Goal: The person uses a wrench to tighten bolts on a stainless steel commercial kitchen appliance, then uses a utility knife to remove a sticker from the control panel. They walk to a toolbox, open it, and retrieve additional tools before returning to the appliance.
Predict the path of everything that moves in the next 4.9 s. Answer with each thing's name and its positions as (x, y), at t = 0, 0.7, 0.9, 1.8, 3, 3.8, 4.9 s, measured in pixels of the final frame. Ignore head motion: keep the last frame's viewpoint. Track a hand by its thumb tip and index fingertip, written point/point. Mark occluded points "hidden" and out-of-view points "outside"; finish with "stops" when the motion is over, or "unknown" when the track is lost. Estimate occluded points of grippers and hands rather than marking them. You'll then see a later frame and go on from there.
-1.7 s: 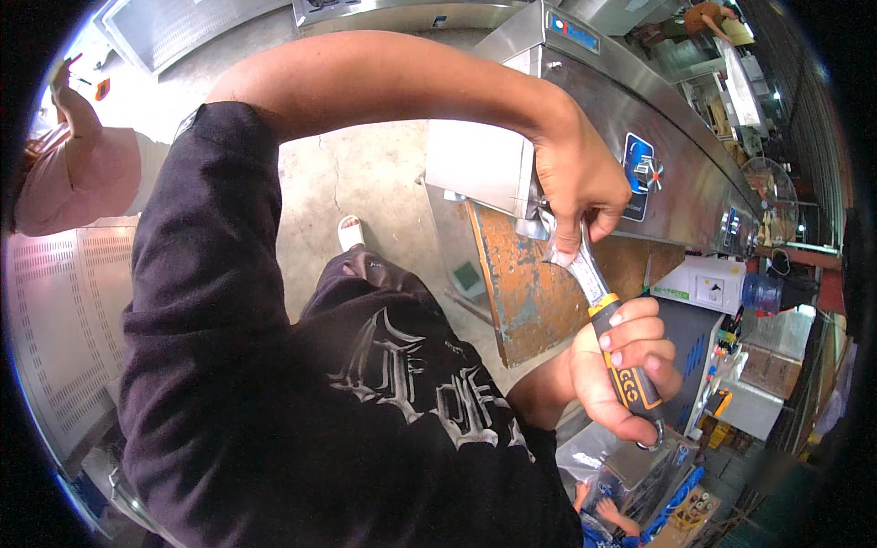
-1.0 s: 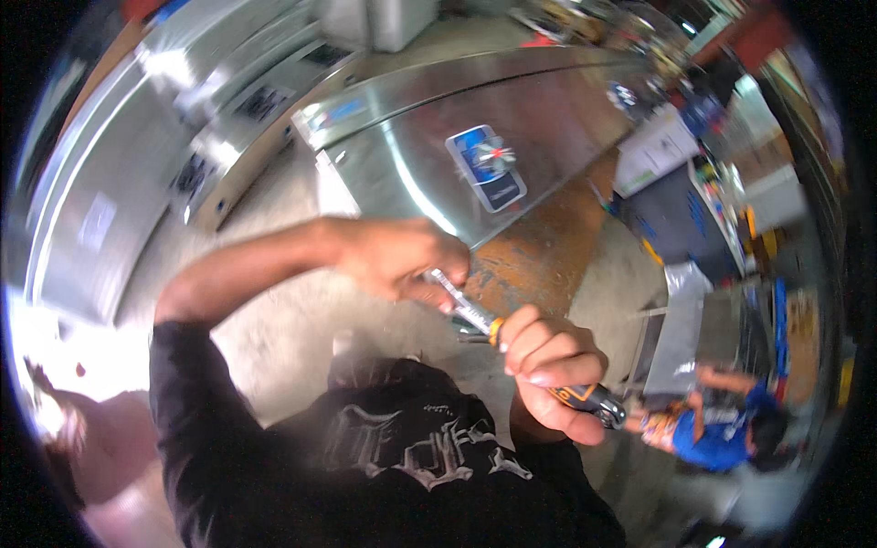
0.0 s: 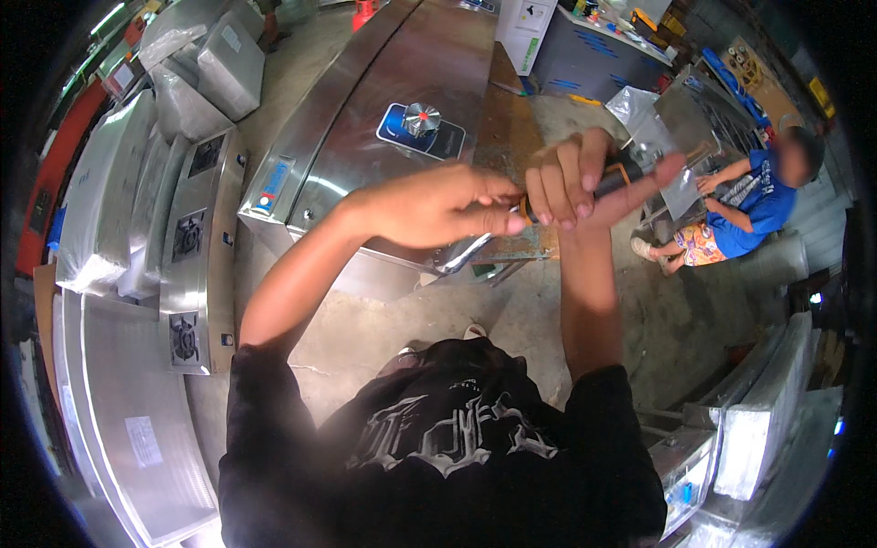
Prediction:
adjustable wrench with black and orange handle: (532, 210) (473, 188) (454, 192) (418, 137) (597, 203) (638, 239) (626, 253)
left hand: (514, 233)/(520, 212) (480, 231)/(472, 204) (458, 228)/(472, 212) (425, 238)/(438, 205) (438, 263)/(437, 251) (425, 255)/(418, 249) (385, 258)/(377, 269)
right hand: (690, 165)/(597, 188) (491, 30)/(473, 86) (438, 39)/(434, 82) (317, 119)/(341, 115) (683, 147)/(619, 141) (661, 200)/(644, 210) (634, 220)/(627, 230)

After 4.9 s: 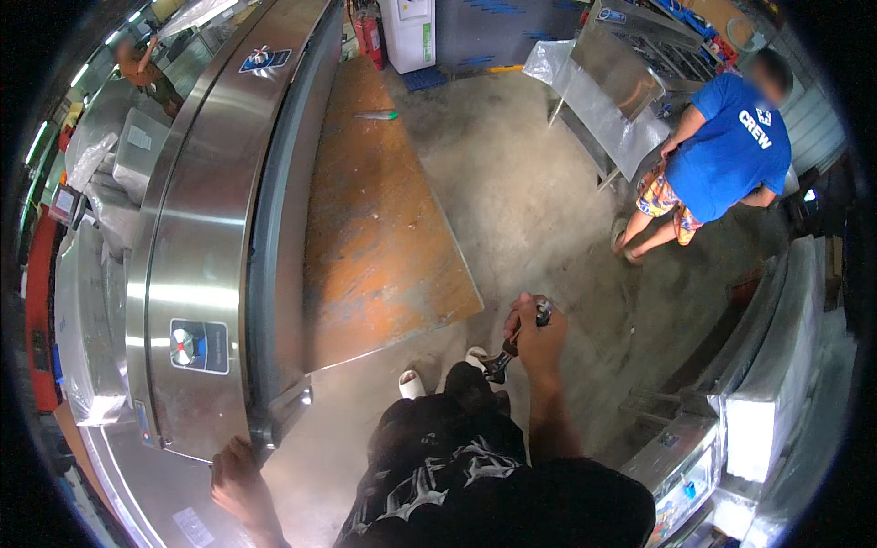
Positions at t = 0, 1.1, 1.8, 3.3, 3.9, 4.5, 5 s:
adjustable wrench with black and orange handle: (511, 347) (569, 146) (528, 75) (468, 29) (508, 12) hidden hidden
left hand: (237, 448)/(237, 456) (210, 489)/(213, 498) (373, 93)/(380, 94) (366, 97)/(366, 103) (438, 3)/(439, 6) outside (475, 1)/(477, 0)
right hand: (521, 295)/(514, 310) (557, 114)/(560, 128) (515, 54)/(518, 64) (455, 24)/(460, 31) (499, 8)/(503, 13) (522, 6)/(522, 14) (512, 2)/(515, 8)

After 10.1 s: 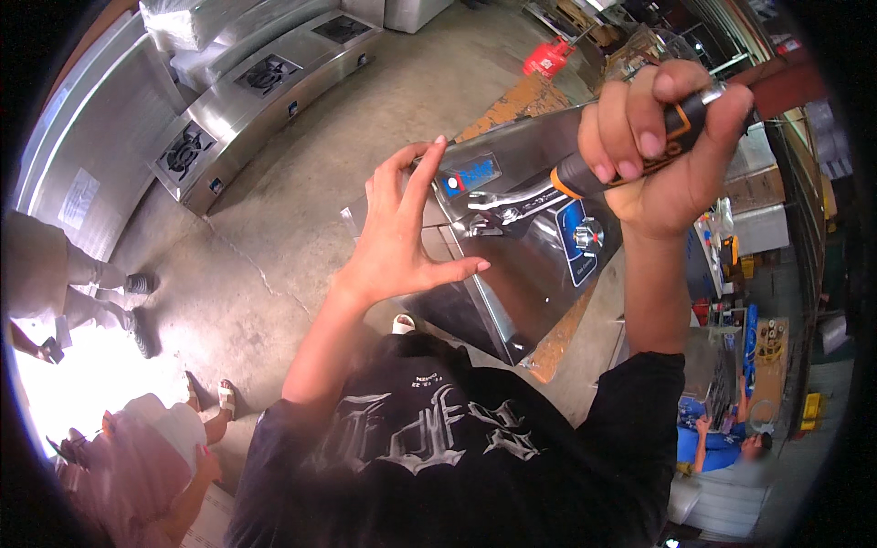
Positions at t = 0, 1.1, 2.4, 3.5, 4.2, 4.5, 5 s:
adjustable wrench with black and orange handle: (575, 178) (560, 180) (549, 198) (580, 303) (604, 241) (594, 233) (684, 287)
left hand: (476, 265)/(444, 140) (470, 231)/(502, 134) (528, 209)/(545, 183) (560, 325)/(588, 256) (592, 274)/(594, 237) (587, 261)/(582, 200) (468, 258)/(480, 237)
right hand: (754, 112)/(671, 84) (722, 73)/(626, 61) (769, 51)/(622, 55) (657, 414)/(689, 320) (723, 293)/(709, 196) (697, 228)/(691, 149) (791, 277)/(766, 251)

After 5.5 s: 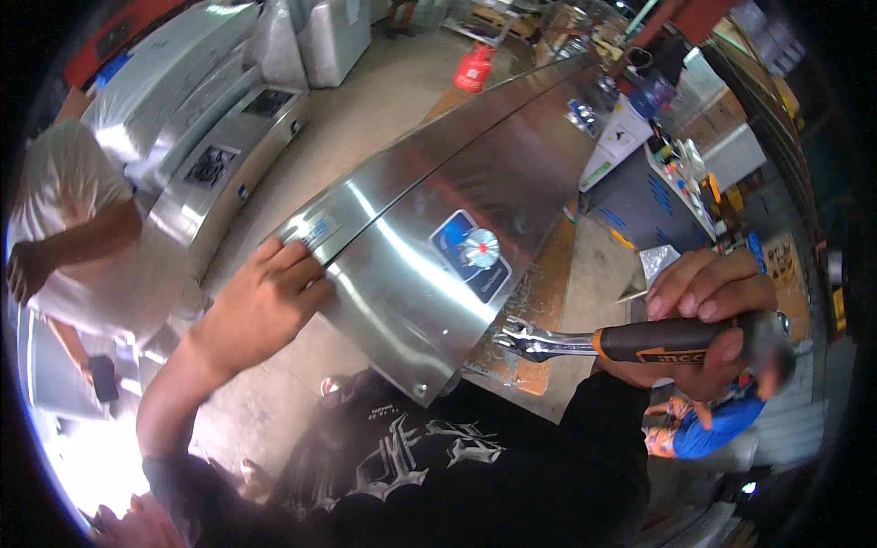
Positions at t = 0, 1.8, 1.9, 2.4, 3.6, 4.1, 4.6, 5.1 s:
adjustable wrench with black and orange handle: (614, 344) hidden (591, 350) (615, 312) (669, 205) (686, 193) (673, 189) (673, 189)
left hand: (315, 305)/(315, 295) (535, 415)/(529, 411) (525, 406)/(520, 402) (587, 339)/(580, 339) (653, 175)/(649, 176) (650, 169)/(648, 167) (646, 173)/(644, 168) (647, 165)/(646, 166)
right hand: (721, 368)/(708, 304) (594, 326)/(586, 329) (582, 324)/(580, 329) (608, 306)/(604, 306) (674, 198)/(672, 204) (696, 202)/(691, 200) (679, 202)/(671, 205) (668, 202)/(664, 206)

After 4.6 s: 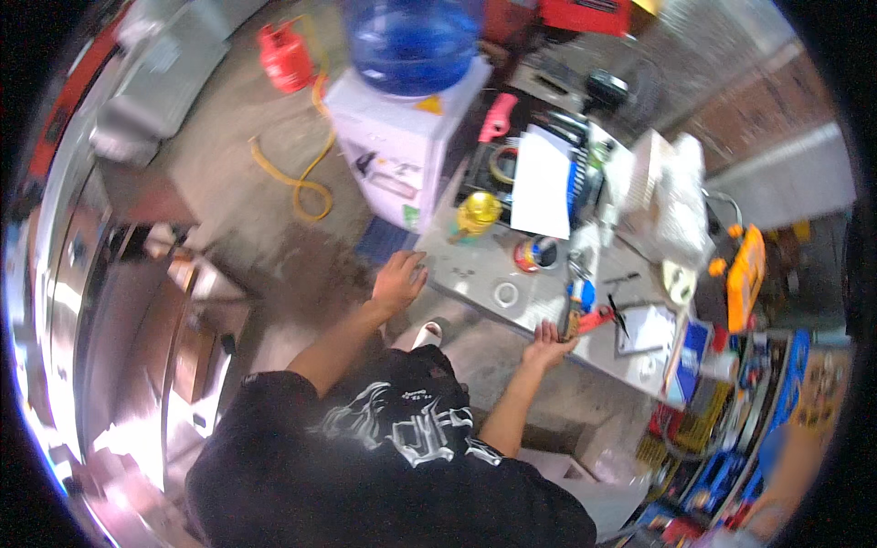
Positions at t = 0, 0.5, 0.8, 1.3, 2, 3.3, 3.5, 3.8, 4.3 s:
left hand: (424, 276)/(422, 259) (281, 321)/(279, 324) (111, 486)/(120, 494) unknown
right hand: (578, 339)/(561, 330) (553, 323)/(538, 330) (409, 308)/(408, 314) (186, 350)/(193, 352) (169, 355)/(173, 342) (72, 442)/(69, 434) stops

